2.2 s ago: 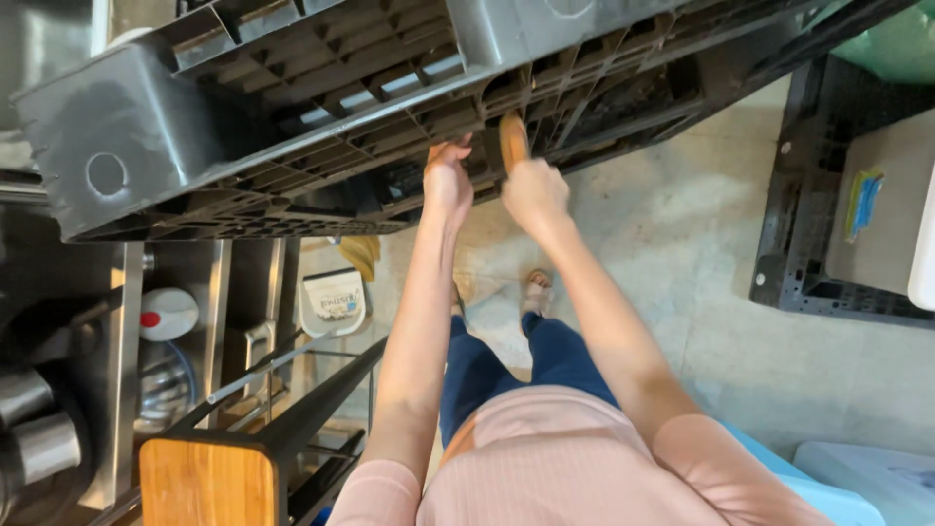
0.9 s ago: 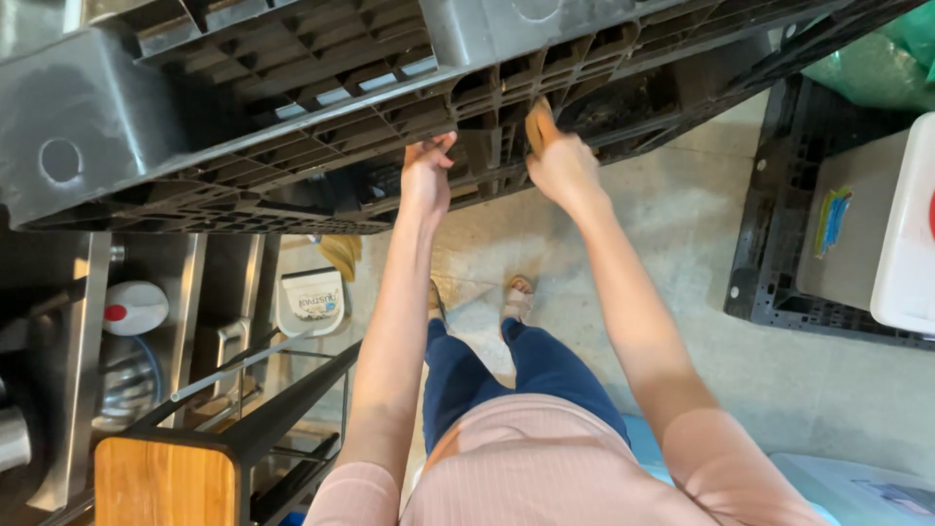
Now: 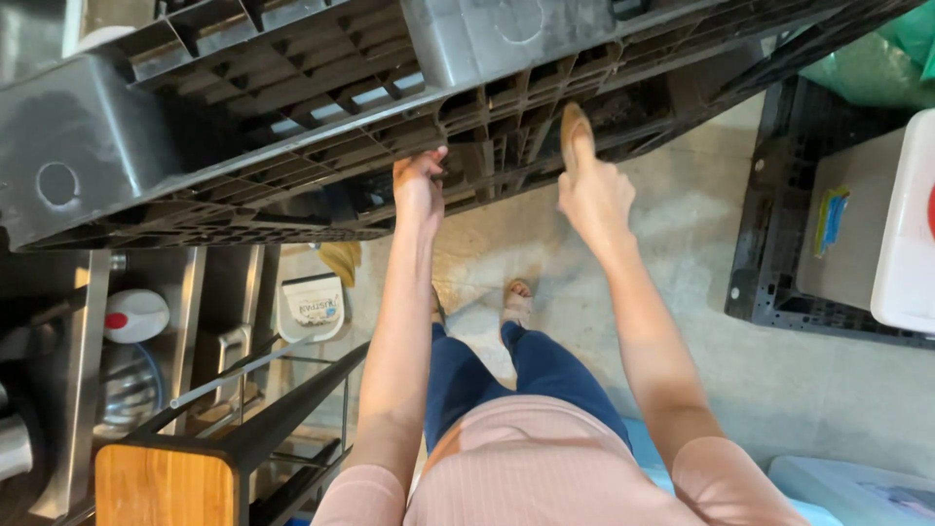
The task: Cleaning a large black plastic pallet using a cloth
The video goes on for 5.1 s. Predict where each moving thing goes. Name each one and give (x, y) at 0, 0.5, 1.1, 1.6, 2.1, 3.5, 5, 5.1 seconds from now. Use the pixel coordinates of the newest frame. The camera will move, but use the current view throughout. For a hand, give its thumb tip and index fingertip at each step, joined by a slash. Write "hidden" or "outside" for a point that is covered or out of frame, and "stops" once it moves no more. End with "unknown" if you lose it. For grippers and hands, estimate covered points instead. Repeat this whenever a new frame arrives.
tan and purple cloth: (574, 131) (578, 99) (597, 100) (571, 158) (558, 115) (473, 144) (608, 192) (627, 159)
left hand: (442, 163)/(430, 159) (441, 162)/(423, 160) (433, 168)/(424, 166) (439, 160)/(427, 149) (430, 157)/(412, 148) (430, 162)/(416, 149) (584, 201)/(583, 176) (585, 191)/(579, 166)
right hand: (566, 173)/(573, 139) (563, 126)/(573, 106) (588, 144)/(605, 81) (573, 187)/(580, 150) (558, 115)/(553, 104) (460, 131)/(472, 107) (608, 199)/(606, 177) (638, 158)/(629, 137)

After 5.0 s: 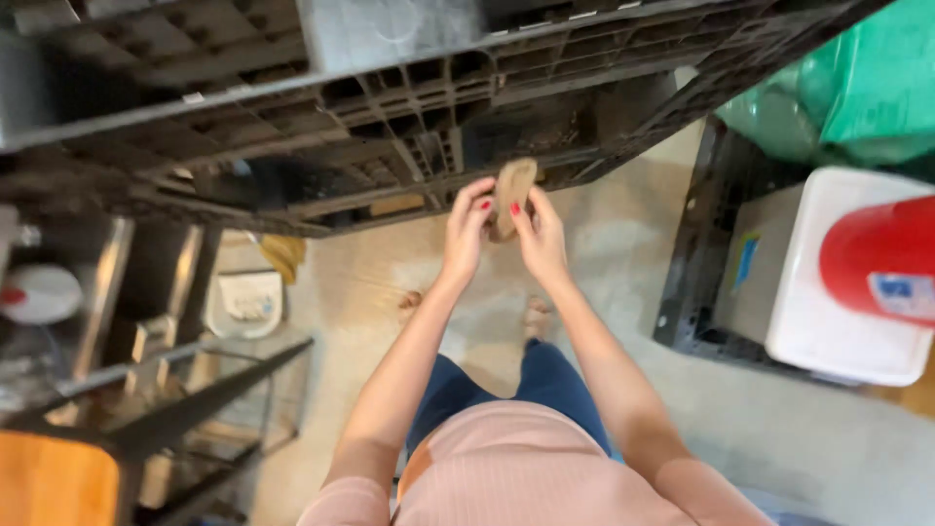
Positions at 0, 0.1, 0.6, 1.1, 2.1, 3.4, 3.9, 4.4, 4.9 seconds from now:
tan and purple cloth: (511, 194) (523, 162) (500, 107) (535, 184) (545, 116) (496, 161) (532, 196) (486, 143) (486, 162)
left hand: (489, 200)/(492, 177) (489, 191)/(487, 167) (454, 240)/(452, 228) (452, 238)/(452, 229) (476, 120)/(472, 103) (468, 196)/(470, 186) (477, 233)/(480, 226) (441, 221)/(441, 213) (426, 178)/(403, 153)
right hand: (509, 200)/(511, 180) (531, 162)/(526, 143) (500, 110)/(501, 108) (538, 166)/(538, 160) (550, 127)/(556, 113) (499, 172)/(499, 159) (533, 185)/(533, 182) (463, 159)/(462, 146) (480, 169)/(480, 171)

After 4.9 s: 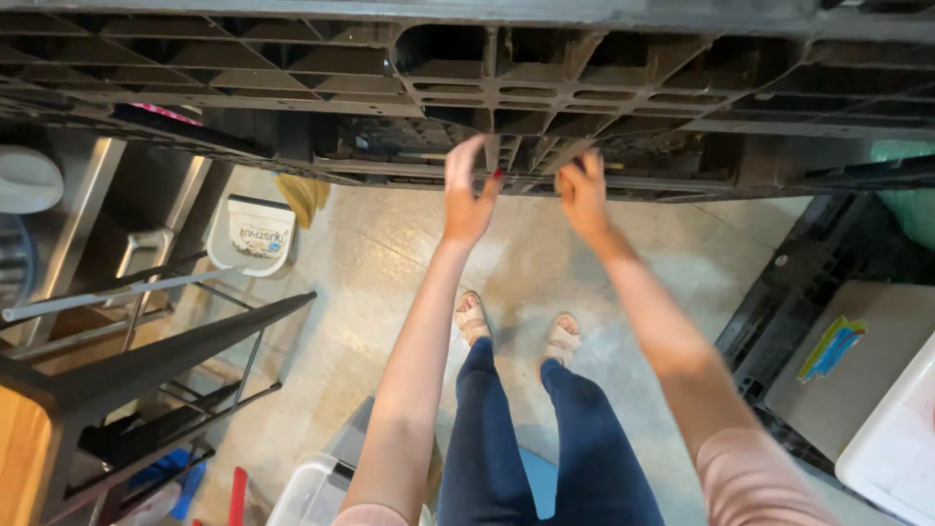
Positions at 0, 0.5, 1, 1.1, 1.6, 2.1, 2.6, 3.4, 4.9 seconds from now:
tan and purple cloth: (571, 168) (599, 156) (598, 159) (627, 160) (736, 169) (799, 171) (781, 172) (734, 172) (672, 167)
left hand: (498, 177)/(478, 138) (504, 183)/(473, 143) (503, 182)/(451, 139) (514, 197)/(465, 166) (714, 179)/(720, 143) (785, 160)/(819, 154) (764, 171)/(776, 172) (712, 197)/(737, 177) (638, 168)/(641, 162)
right hand: (561, 174)/(560, 176) (590, 165)/(588, 160) (588, 180)/(596, 153) (626, 154)/(631, 152) (731, 197)/(752, 177) (790, 336)/(803, 322) (714, 318)/(717, 303) (733, 243)/(722, 237) (724, 143)/(722, 149)

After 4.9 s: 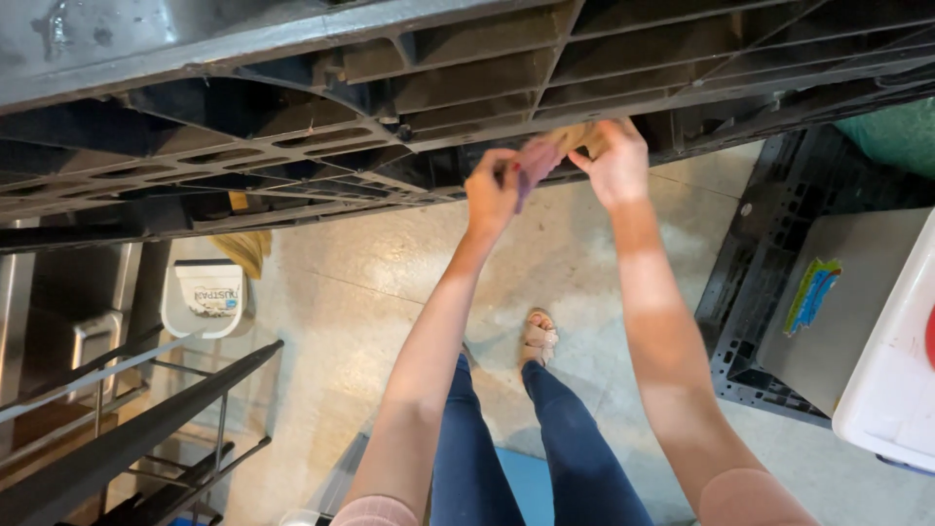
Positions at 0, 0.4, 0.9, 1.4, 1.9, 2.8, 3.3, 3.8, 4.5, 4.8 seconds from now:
tan and purple cloth: (551, 152) (542, 160) (540, 173) (518, 158) (512, 169) hidden hidden hidden (514, 184) (522, 168)
left hand: (515, 161)/(517, 153) (532, 153)/(540, 148) (526, 164)/(535, 162) (500, 165)/(509, 155) (499, 182)/(505, 174) (481, 194)/(482, 181) (477, 204)/(475, 174) (476, 199)/(473, 164) (520, 189)/(520, 162) (524, 188)/(527, 168)
right hand: (597, 117)/(598, 122) (552, 126)/(585, 122) (548, 127)/(556, 134) (533, 148)/(536, 137) (529, 138)/(536, 146) (486, 152)/(485, 142) (561, 208)/(564, 201) (582, 250)/(588, 247) (503, 149)/(518, 157) (534, 147)/(546, 157)

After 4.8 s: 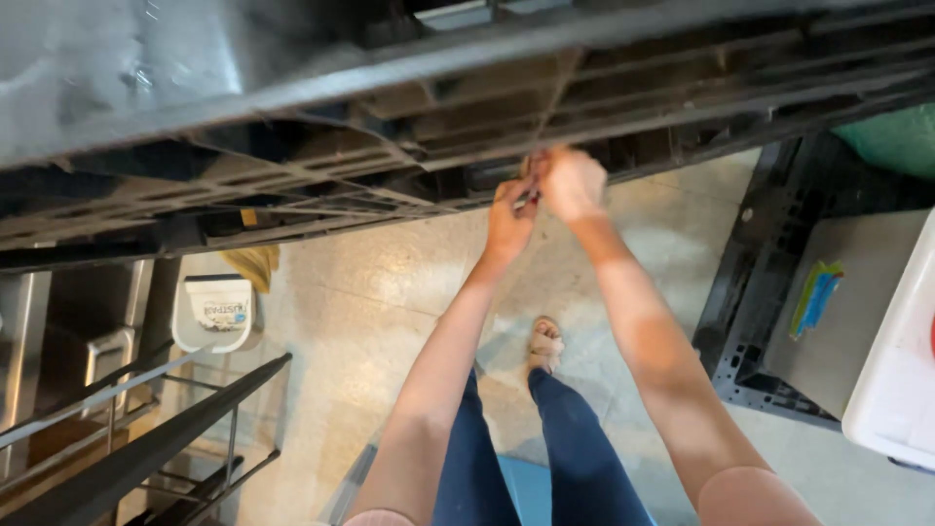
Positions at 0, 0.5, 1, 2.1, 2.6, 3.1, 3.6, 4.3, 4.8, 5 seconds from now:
tan and purple cloth: (530, 183) (543, 188) (563, 165) (585, 199) (628, 175) (645, 116) (660, 60) (713, 127) (578, 127) (526, 127)
left hand: (534, 202)/(535, 183) (552, 187)/(550, 170) (573, 165)/(579, 154) (590, 156)/(600, 134) (537, 168)/(529, 137) (539, 228)/(530, 179) (533, 235)/(530, 178) stops
right hand: (541, 162)/(554, 171) (547, 149)/(555, 158) (577, 130)/(582, 137) (589, 177)/(585, 181) (641, 180)/(645, 127) (653, 94)/(660, 97) (666, 55)/(679, 49) (624, 53)/(656, 63) (557, 81)/(571, 91) (527, 93)/(539, 111)

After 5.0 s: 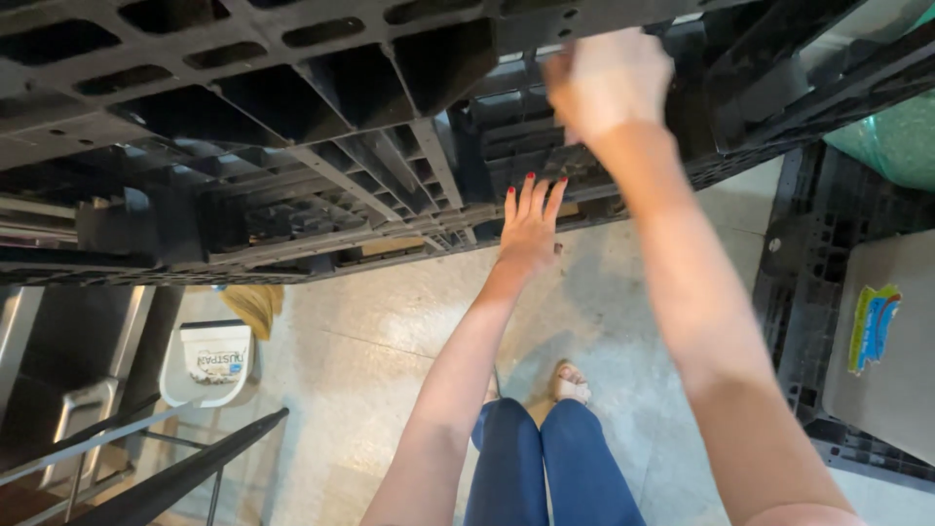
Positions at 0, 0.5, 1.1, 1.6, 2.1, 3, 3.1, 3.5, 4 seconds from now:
tan and purple cloth: (567, 96) (634, 134) (506, 108) (546, 117) (543, 81) (664, 78) (694, 108) (657, 106) (609, 104)
right hand: (569, 56)/(581, 78) (537, 74)/(542, 66) (507, 128)/(512, 62) (494, 102)/(507, 91) (538, 86)/(547, 88) (631, 76)/(633, 66) (626, 67)/(633, 64) (675, 59)/(685, 79) (608, 139)/(607, 91)

